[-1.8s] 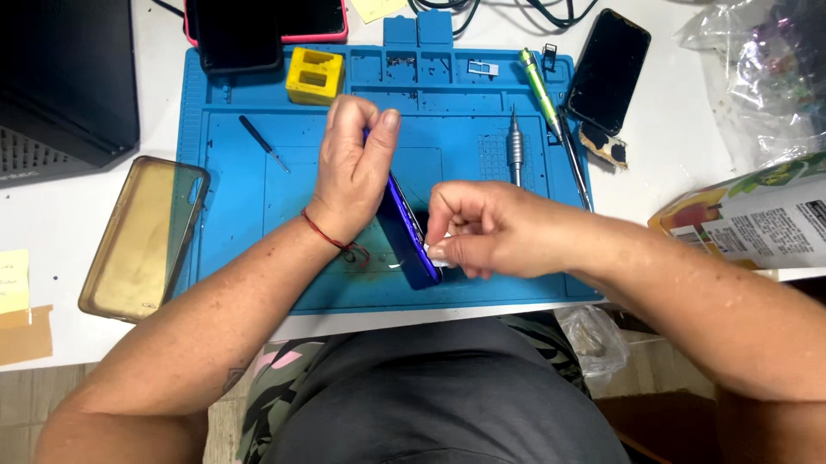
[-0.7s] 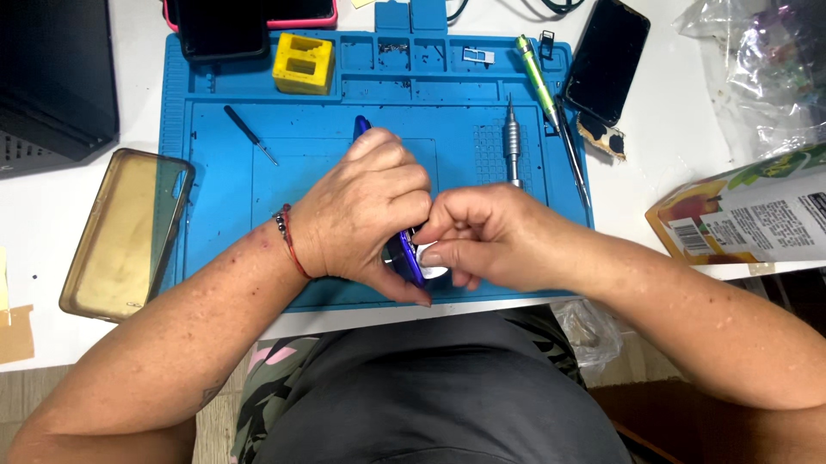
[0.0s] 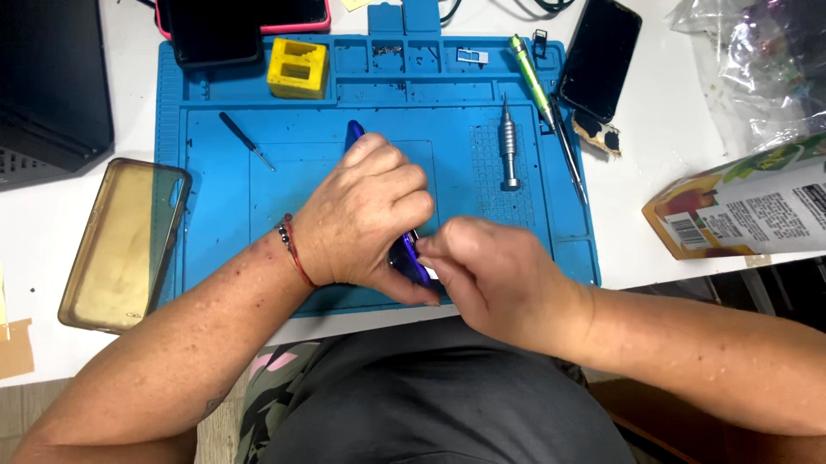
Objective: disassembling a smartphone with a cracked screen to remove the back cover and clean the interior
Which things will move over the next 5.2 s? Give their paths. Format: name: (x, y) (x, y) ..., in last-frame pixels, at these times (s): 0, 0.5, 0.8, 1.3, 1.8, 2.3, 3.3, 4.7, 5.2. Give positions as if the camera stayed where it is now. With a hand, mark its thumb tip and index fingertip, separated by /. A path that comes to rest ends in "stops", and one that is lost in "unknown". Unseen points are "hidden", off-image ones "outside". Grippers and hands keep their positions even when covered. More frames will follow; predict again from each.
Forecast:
blue smartphone with cracked screen: (388, 204) (385, 200) (390, 201) (393, 206) (382, 211) (379, 214) (384, 196) (389, 156) (392, 153)
thin metal pry pick: (430, 268) (454, 246) (455, 245) (446, 260) (451, 248) (456, 236) (409, 175) (466, 130) (472, 144)
left hand: (447, 306)/(405, 220) (461, 285)/(406, 216) (464, 285)/(432, 235) (459, 288)/(428, 245) (444, 294)/(420, 252) (446, 298)/(429, 247) (360, 84)/(392, 109) (403, 157)/(410, 70) (422, 165)/(420, 131)
right hand: (430, 260)/(431, 261) (455, 237)/(458, 228) (458, 231)/(456, 214) (446, 250)/(451, 232) (431, 269)/(430, 264) (456, 227)/(447, 217) (415, 179)/(404, 147) (465, 153)/(469, 128) (476, 146)/(488, 127)

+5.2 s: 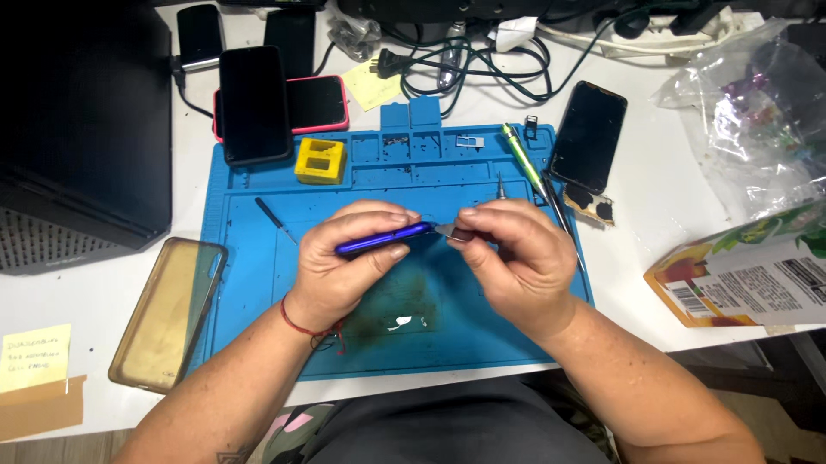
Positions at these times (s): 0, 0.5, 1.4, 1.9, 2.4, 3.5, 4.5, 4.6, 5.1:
blue smartphone with cracked screen: (385, 240) (391, 248) (388, 259) (365, 248) (360, 253) (376, 263) (390, 277) stops
thin metal pry pick: (450, 232) (443, 249) (431, 259) (402, 265) (400, 263) hidden (435, 270) (440, 278) (429, 264)
left hand: (411, 249)/(407, 222) (418, 258)/(405, 236) (422, 271)/(411, 247) (393, 267)/(389, 238) (396, 270)/(389, 246) (402, 276)/(400, 249) (404, 288)/(440, 251) (399, 287)/(435, 249) (400, 283)/(432, 245)
right hand: (455, 233)/(463, 219) (436, 250)/(454, 261) (428, 260)/(447, 275) (401, 267)/(420, 279) (397, 259)/(409, 277) (408, 256)/(428, 249) (431, 279)/(454, 275) (438, 294)/(462, 287) (437, 277)/(442, 276)

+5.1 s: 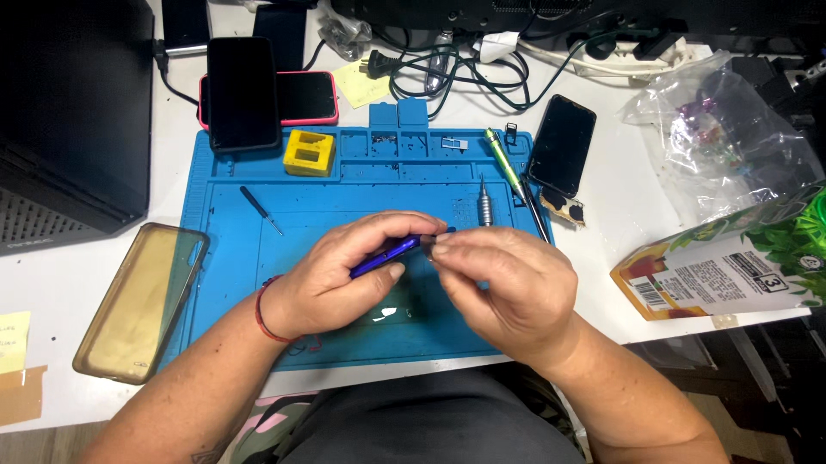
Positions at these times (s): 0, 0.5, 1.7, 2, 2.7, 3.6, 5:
blue smartphone with cracked screen: (392, 253) (394, 254) (406, 257) (406, 262) (404, 269) (404, 274) (406, 279)
thin metal pry pick: (430, 245) (432, 254) (430, 260) (434, 260) hidden (444, 261) hidden
left hand: (400, 264)/(432, 229) (400, 265)/(435, 227) (411, 275)/(429, 219) (413, 279)/(434, 224) (411, 283)/(435, 226) (417, 287)/(447, 237) (414, 306)/(426, 218)
right hand: (436, 258)/(443, 256) (433, 267)/(445, 266) (430, 256)/(445, 265) (436, 264)/(458, 261) (451, 275)/(458, 259) (444, 268)/(465, 267) (435, 279)/(449, 275)

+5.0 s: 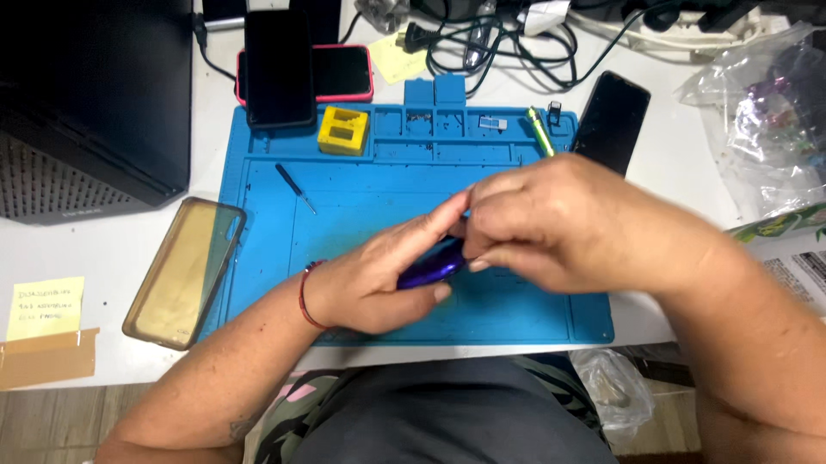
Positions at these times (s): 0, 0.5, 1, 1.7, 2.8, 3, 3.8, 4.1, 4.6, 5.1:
thin metal pry pick: hidden (466, 265) (455, 287) (442, 313) (472, 252) (472, 251) (466, 243) (467, 238) (467, 233) (461, 232)
left hand: (443, 289)/(460, 199) (435, 289)/(466, 252) (452, 312)/(454, 274) (463, 281)/(467, 262) (450, 249)/(487, 203) (447, 249)/(482, 198) (429, 273)/(465, 187) stops
right hand: (468, 263)/(483, 260) (466, 271)/(477, 261) (469, 289)/(458, 280) (441, 310)/(436, 311) (473, 252)/(475, 253) (473, 252)/(475, 250) (463, 243)/(471, 247) (465, 235)/(468, 236) (467, 227)/(472, 234) (457, 228)/(470, 236)

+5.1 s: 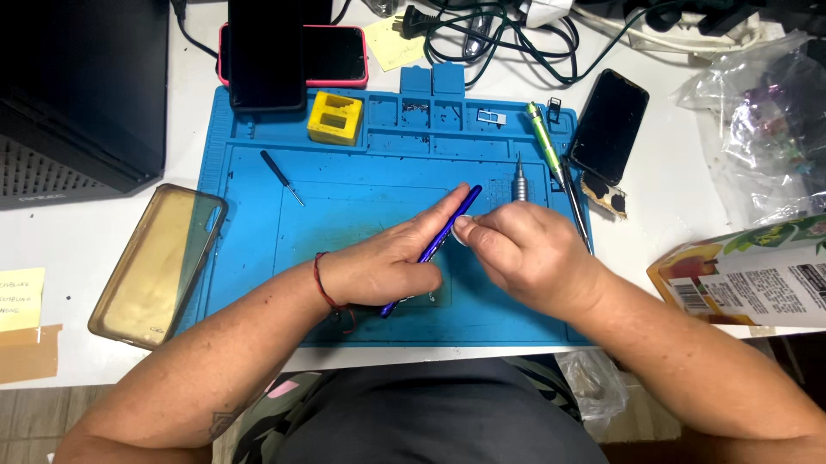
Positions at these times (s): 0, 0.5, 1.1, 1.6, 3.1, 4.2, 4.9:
thin metal pry pick: (462, 229) (467, 229) (473, 228) (488, 210) hidden hidden (504, 214)
left hand: (428, 272)/(465, 184) (440, 281)/(477, 195) (450, 259)/(469, 208) (448, 256)/(466, 203) (440, 257)/(454, 202) (437, 250)/(460, 190) (448, 260)/(477, 200)
right hand: (459, 226)/(472, 235) (477, 217)/(473, 232) (479, 222)/(472, 224) (492, 208)/(493, 216) (473, 195)/(484, 207) (500, 193)/(486, 177) (503, 213)/(506, 221)

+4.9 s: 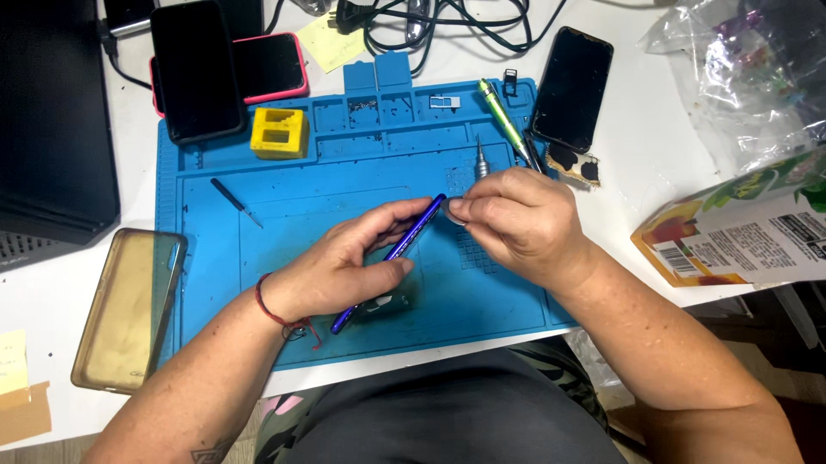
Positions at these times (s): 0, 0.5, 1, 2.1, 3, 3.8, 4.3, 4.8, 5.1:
thin metal pry pick: (456, 211) (454, 213) (451, 215) (448, 220) (439, 220) (443, 219) (450, 228) (437, 252) (433, 258)
left hand: (407, 267)/(429, 199) (408, 266)/(429, 199) (408, 267)/(430, 203) (410, 267)/(432, 204) (414, 272)/(428, 208) (379, 265)/(417, 217) (385, 263)/(398, 241) (396, 255)/(397, 262) (394, 259)/(405, 252)
right hand: (453, 211)/(460, 217) (450, 209)/(458, 220) (448, 210)/(459, 223) (442, 216)/(456, 228) (439, 210)/(455, 229) (445, 212)/(435, 216) (451, 233)/(449, 214) (440, 260)/(442, 253) (437, 268)/(435, 257)

